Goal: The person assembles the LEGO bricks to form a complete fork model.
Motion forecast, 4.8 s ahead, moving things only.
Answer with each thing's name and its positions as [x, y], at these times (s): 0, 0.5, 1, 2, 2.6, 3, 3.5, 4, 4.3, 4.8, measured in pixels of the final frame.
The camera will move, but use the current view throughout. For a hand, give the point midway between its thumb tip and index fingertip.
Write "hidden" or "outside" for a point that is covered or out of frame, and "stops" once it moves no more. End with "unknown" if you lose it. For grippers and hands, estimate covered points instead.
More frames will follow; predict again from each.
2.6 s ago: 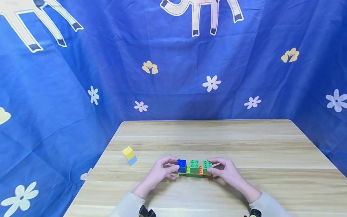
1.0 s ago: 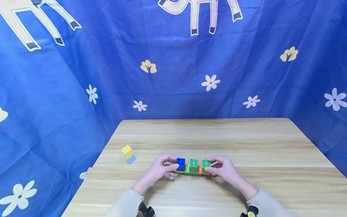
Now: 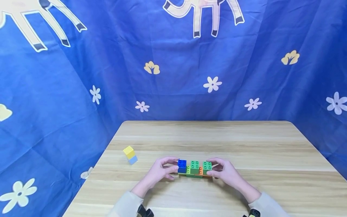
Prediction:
blue, green and orange three-pronged LEGO assembly: [195, 169] [197, 166] [201, 164] [207, 157] [210, 156] [212, 155] [212, 152] [210, 150] [208, 149] [204, 146]
long dark green LEGO brick: [194, 176] [197, 173] [200, 171] [206, 166] [208, 165] [210, 163] [210, 161] [209, 158] [206, 157] [203, 154]
yellow and light blue LEGO stack: [130, 155] [130, 155] [130, 155] [130, 155] [131, 155] [133, 155] [150, 155] [168, 155] [177, 155] [191, 158]
left hand: [169, 164] [156, 161] [138, 162] [114, 157] [116, 154] [120, 154] [137, 153] [157, 154] [166, 154] [180, 155]
right hand: [198, 168] [201, 165] [204, 163] [212, 157] [214, 157] [216, 155] [216, 152] [215, 149] [212, 148] [208, 144]

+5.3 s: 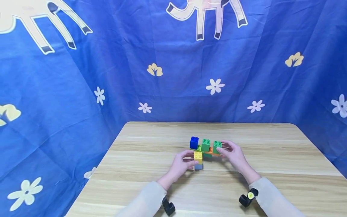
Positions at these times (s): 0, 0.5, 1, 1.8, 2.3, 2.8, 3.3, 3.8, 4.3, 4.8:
blue, green and orange three-pronged LEGO assembly: [205, 147] [205, 146] [206, 140] [202, 141] [201, 144] [200, 146] [201, 148] stops
long dark green LEGO brick: [205, 156] [206, 155] [205, 148] [202, 150] [200, 153] [199, 155] [201, 156] stops
left hand: [188, 158] [191, 159] [185, 154] [176, 137] [175, 139] [175, 141] [175, 142] stops
right hand: [209, 145] [209, 144] [211, 138] [208, 139] [206, 141] [208, 143] [210, 145] stops

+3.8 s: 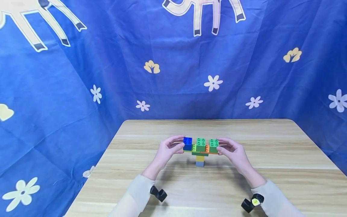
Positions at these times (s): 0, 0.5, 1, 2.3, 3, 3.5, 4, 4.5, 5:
blue, green and orange three-pronged LEGO assembly: [201, 146] [200, 148] [201, 147] [200, 146] [200, 145] [199, 146] [199, 146] [199, 145] [200, 139]
right hand: [209, 145] [210, 147] [209, 145] [209, 146] [208, 145] [207, 145] [208, 144] [207, 141] [207, 135]

